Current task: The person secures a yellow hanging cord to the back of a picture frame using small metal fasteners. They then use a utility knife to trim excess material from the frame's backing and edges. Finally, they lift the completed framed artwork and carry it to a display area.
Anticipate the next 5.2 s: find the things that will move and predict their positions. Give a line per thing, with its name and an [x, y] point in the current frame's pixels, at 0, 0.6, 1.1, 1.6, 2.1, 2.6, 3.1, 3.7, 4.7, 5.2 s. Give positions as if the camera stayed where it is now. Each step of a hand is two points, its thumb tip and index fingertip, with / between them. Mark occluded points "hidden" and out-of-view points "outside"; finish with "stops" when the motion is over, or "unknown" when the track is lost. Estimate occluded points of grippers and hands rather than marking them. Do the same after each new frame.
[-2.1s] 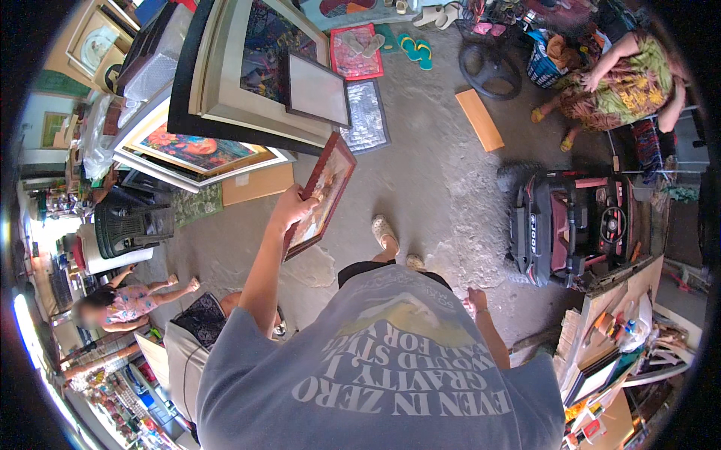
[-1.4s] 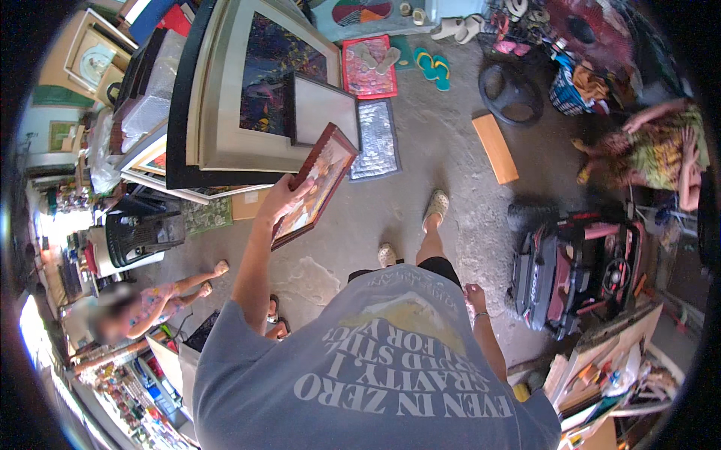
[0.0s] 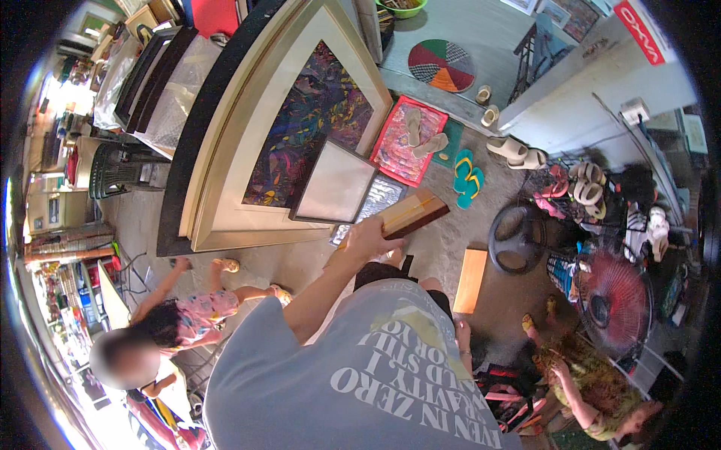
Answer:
framed religious poster with dark red frame: [400, 220] [408, 161] [461, 62] [482, 25] outside outside outside outside [623, 39] [644, 49]
left hand: [404, 245]/[381, 233] [417, 188]/[391, 181] [475, 95]/[447, 75] [493, 43]/[489, 34] outside outside outside outside [564, 7]/[560, 7] [633, 34]/[634, 41]
right hand: [454, 317]/[452, 321] [479, 248]/[475, 253] [533, 58]/[532, 58] [480, 20]/[485, 24] outside outside outside outside [629, 39]/[628, 41] [653, 58]/[651, 59]

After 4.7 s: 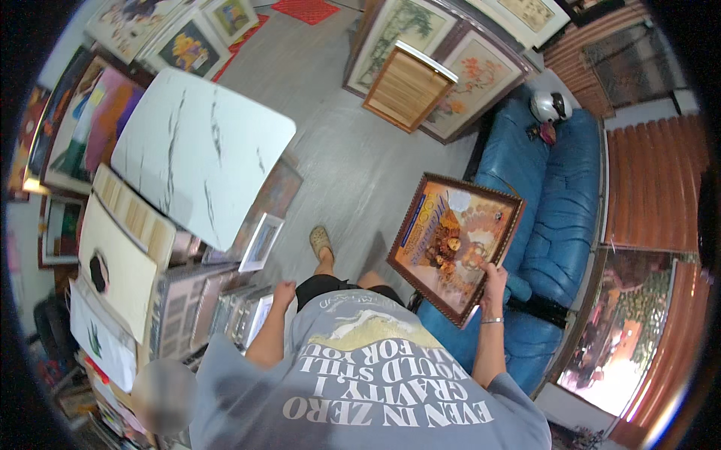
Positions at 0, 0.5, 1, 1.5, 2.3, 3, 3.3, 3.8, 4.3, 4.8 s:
framed religious poster with dark red frame: [455, 244] [477, 151] [471, 146] [473, 142] [476, 139] [496, 110] [496, 103] [490, 86] [479, 93] [479, 98]
left hand: [297, 280]/[294, 285] [397, 109]/[413, 126] [386, 123]/[403, 130] [398, 120]/[408, 119] [401, 126]/[407, 123] [444, 157]/[447, 152] [447, 162]/[452, 140] [441, 140]/[443, 130] [437, 156]/[443, 151] [450, 182]/[443, 174]
right hand: [485, 263]/[482, 261] [538, 201]/[528, 195] [535, 178]/[524, 173] [545, 173]/[533, 167] [546, 164]/[534, 154] [557, 76]/[553, 74] [553, 68]/[552, 62] [531, 52]/[525, 36] [516, 41]/[515, 45] [503, 37]/[505, 39]

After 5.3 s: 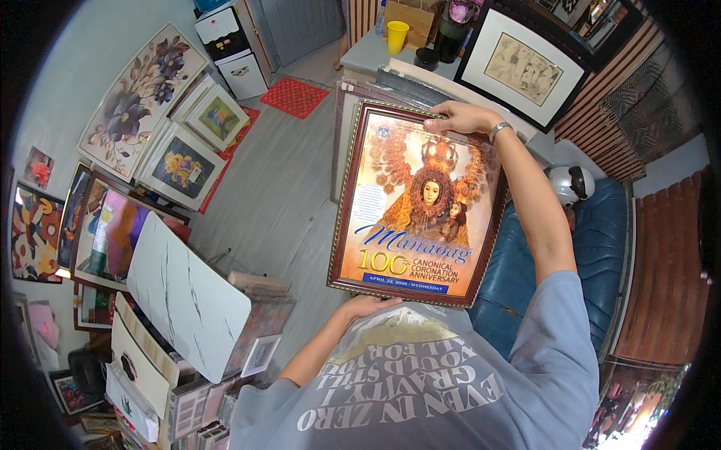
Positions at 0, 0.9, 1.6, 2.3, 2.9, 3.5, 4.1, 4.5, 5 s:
framed religious poster with dark red frame: [418, 204] [414, 207] [413, 200] [409, 199] [407, 194] [407, 190] [409, 180] [410, 172] [410, 168]
left hand: [400, 301]/[399, 295] [398, 308]/[395, 295] [397, 310]/[395, 299] [339, 214]/[348, 215] [368, 229]/[354, 206] [351, 174]/[341, 186] [340, 166]/[347, 177] [339, 160]/[347, 165] [337, 156]/[346, 165]
right hand: [424, 126]/[429, 126] [418, 125]/[434, 137] [407, 120]/[433, 133] [385, 123]/[401, 130] [376, 121]/[397, 128] [375, 104]/[401, 122] [398, 78]/[406, 100] [441, 77]/[450, 99] [461, 93]/[475, 108]

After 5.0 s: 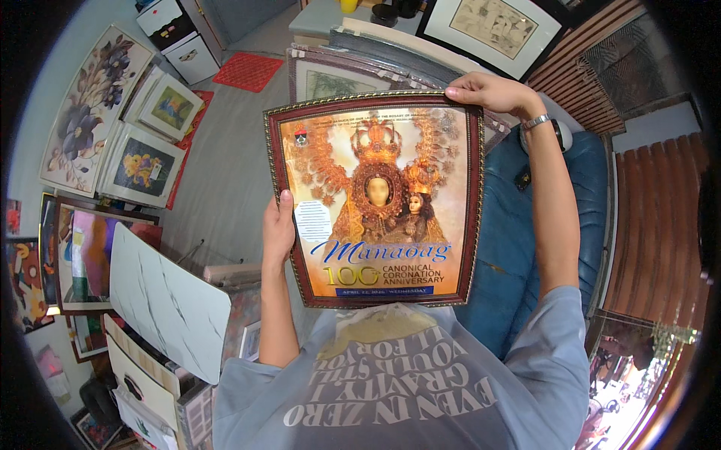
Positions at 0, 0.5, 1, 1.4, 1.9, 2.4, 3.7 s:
framed religious poster with dark red frame: [377, 200] [373, 195] [366, 179] [326, 223] [345, 197] [356, 185] [340, 234]
left hand: [285, 190]/[299, 193] [285, 186]/[303, 195] [277, 184]/[287, 180] [285, 253]/[286, 255] [350, 348]/[356, 350] [370, 330]/[379, 332] [370, 404]/[374, 397]
right hand: [444, 94]/[461, 111] [436, 90]/[451, 108] [416, 120]/[409, 101] [355, 224]/[355, 217] [370, 194]/[371, 188] [375, 178]/[378, 173] [354, 281]/[355, 275]

